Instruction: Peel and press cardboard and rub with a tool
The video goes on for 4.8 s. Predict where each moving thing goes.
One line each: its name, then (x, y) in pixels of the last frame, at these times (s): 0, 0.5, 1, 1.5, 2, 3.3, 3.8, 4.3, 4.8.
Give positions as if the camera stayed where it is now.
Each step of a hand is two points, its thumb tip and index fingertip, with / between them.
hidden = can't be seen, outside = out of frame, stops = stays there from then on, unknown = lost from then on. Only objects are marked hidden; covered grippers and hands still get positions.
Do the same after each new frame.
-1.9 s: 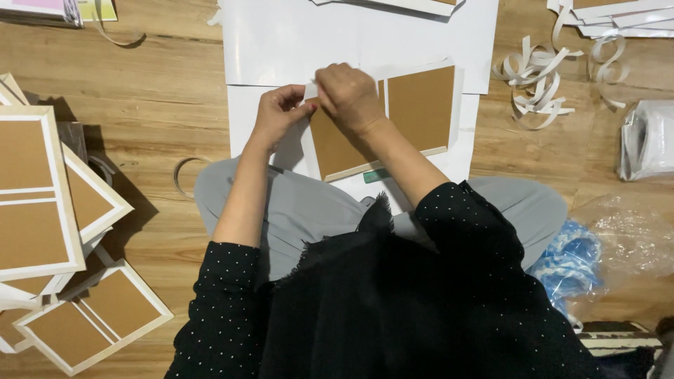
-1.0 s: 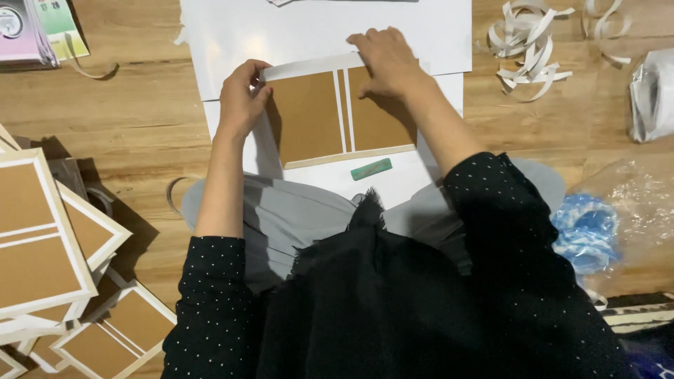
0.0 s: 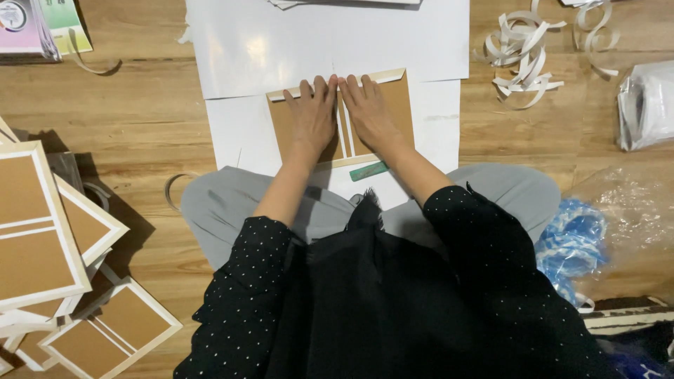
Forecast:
brown cardboard panel with cream folded edges: (341, 119) (337, 120) (335, 120) (336, 123) (335, 119) (326, 116) (297, 84) (307, 79) (304, 77)
small green rubbing tool: (369, 171) (369, 171) (369, 171) (369, 171) (369, 171) hidden hidden (341, 185) (359, 139)
left hand: (327, 116)/(333, 80) (280, 111)/(274, 83) (274, 115)/(262, 87) (326, 109)/(326, 79) (271, 120)/(265, 87) (273, 92)/(211, 85) (281, 92)/(266, 78) (284, 80)/(273, 52) (309, 120)/(275, 76)
right hand: (358, 108)/(341, 81) (386, 91)/(383, 66) (398, 90)/(399, 60) (348, 109)/(336, 82) (397, 91)/(393, 61) (356, 88)/(361, 82) (367, 178)/(364, 171) (365, 184)/(348, 178) (371, 142)/(360, 127)

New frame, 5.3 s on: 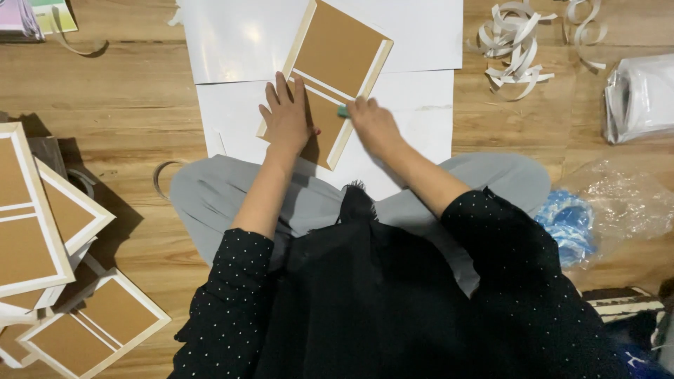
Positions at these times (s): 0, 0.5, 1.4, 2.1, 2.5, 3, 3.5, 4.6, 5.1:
brown cardboard panel with cream folded edges: (324, 88) (324, 92) (336, 111) (329, 129) (329, 137) stops
small green rubbing tool: (345, 112) (383, 52) (400, 187) stops
left hand: (316, 132)/(297, 79) (320, 134)/(297, 82) (302, 131)/(288, 122) (289, 74)/(287, 68) (287, 82)/(279, 53) (295, 81)/(281, 47) (299, 83)/(285, 49) (294, 89)/(287, 47) (305, 86)/(307, 58)
right hand: (364, 118)/(355, 109) (398, 66)/(395, 59) (380, 127)/(380, 134) (366, 142)/(374, 111) (302, 61)/(292, 56) (304, 49)/(291, 49) (309, 50)/(296, 48) (359, 78)/(365, 46) (365, 78)/(356, 59)

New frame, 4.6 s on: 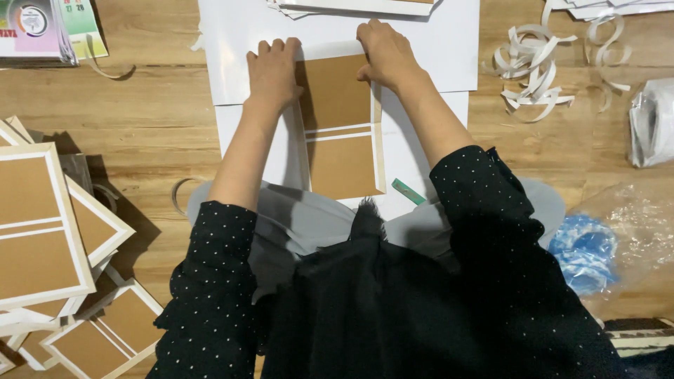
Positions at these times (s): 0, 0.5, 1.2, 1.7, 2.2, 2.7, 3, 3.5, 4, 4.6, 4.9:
brown cardboard panel with cream folded edges: (339, 130) (339, 134) (340, 129) (340, 129) (338, 127) (340, 132) (353, 134) (331, 77) (307, 86) stops
small green rubbing tool: (409, 193) (409, 193) (409, 193) (409, 193) (409, 193) (409, 193) (409, 193) (409, 193) (391, 143) (367, 35) (370, 70)
left hand: (301, 88)/(295, 49) (312, 87)/(314, 60) (321, 91)/(328, 60) (322, 85)/(316, 59) (304, 93)/(295, 59) (304, 97)/(308, 63) (314, 130)/(306, 115) (294, 54)/(309, 35) (344, 114)/(342, 62) stops
right hand: (363, 79)/(369, 47) (370, 79)/(361, 61) (364, 75)/(348, 56) (359, 81)/(353, 54) (377, 84)/(375, 49) (329, 87)/(318, 61) (358, 62)/(363, 63) (434, 7)/(440, 16) (392, 145)/(394, 136) (387, 50)/(378, 45) (383, 75)/(381, 74)

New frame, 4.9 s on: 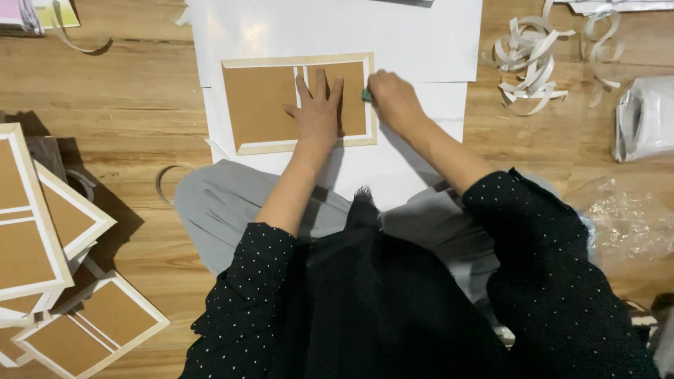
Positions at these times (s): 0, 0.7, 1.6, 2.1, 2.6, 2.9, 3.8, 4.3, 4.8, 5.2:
brown cardboard panel with cream folded edges: (300, 103) (298, 132) (301, 128) (300, 151) (321, 162) (386, 175) (355, 125) (349, 154) (348, 150) (346, 146)
small green rubbing tool: (368, 95) hidden (409, 204) stops
curled white tape backing strip: hidden hidden hidden hidden (382, 73) (418, 73) (435, 67) (444, 64) stops
left hand: (343, 134)/(338, 77) (291, 133)/(263, 93) (336, 170)/(347, 173) (365, 88)/(366, 84) (380, 85)/(388, 87) (425, 99)/(439, 84) (303, 42)/(307, 21) (325, 103)/(323, 67) (321, 92)/(330, 73) (319, 96)/(336, 73)
right hand: (378, 94)/(377, 93) (352, 175)/(356, 162) (372, 133)/(371, 117) (382, 135)/(384, 118) (402, 81)/(394, 77) (450, 87)/(445, 78) (459, 60)/(484, 13) (369, 96)/(371, 71) (381, 87)/(366, 76) (378, 82)/(362, 77)

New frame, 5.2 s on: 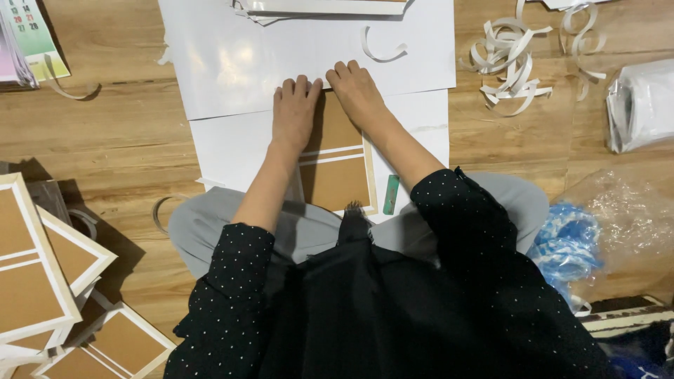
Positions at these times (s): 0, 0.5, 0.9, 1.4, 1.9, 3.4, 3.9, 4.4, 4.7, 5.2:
brown cardboard panel with cream folded edges: (331, 152) (327, 148) (335, 159) (329, 135) (278, 115) (280, 115) (192, 100) (1, 274) outside (8, 317)
small green rubbing tool: (391, 195) (391, 195) (391, 195) (391, 195) (378, 158) (365, 251) stops
left hand: (301, 106)/(314, 84) (294, 112)/(293, 87) (294, 142)/(281, 125) (295, 110)/(299, 87) (318, 151)/(311, 96) (235, 111)/(203, 104) (116, 127)/(108, 123) (2, 330)/outside (73, 274)/(13, 287) (177, 210)/(148, 191)
right hand: (354, 89)/(338, 85) (350, 109)/(337, 82) (357, 92)/(362, 81) (427, 65)/(419, 90) (374, 158)/(386, 149) (352, 145)/(357, 144) (359, 134)/(355, 134) (378, 49)/(379, 32) (373, 45)/(376, 15) (393, 34)/(382, 23)

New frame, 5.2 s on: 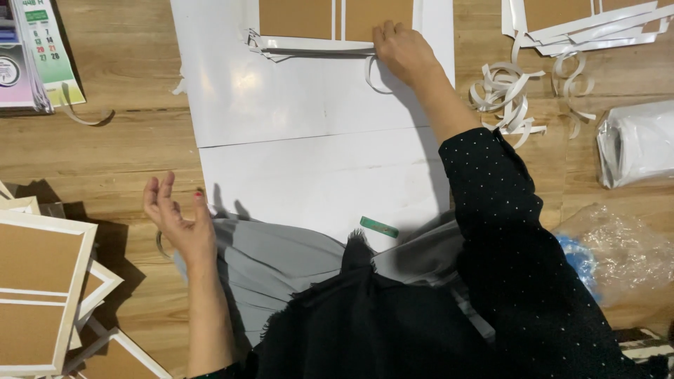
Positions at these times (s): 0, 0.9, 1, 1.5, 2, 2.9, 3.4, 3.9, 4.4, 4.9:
brown cardboard panel with white flaps: (338, 17) (337, 12) (335, 9) (323, 131) (342, 150) (343, 147) (347, 151) (348, 149) (336, 152) (332, 167)
left hand: (194, 194)/(169, 174) (220, 178)/(214, 158) (220, 178)/(216, 158) (196, 144)/(231, 141) (259, 147)/(243, 159) (260, 136)/(240, 120) (262, 142)/(246, 114) (258, 125)/(249, 114) (261, 135)/(252, 122) (278, 142)/(276, 134)
right hand: (396, 47)/(387, 36) (371, 44)/(361, 40) (369, 33)/(358, 35) (332, 158)/(339, 158) (389, 149)/(389, 138) (393, 153)/(384, 144) (392, 152)/(387, 143) (401, 131)/(397, 114) (408, 105)/(415, 77) (287, 128)/(291, 130)

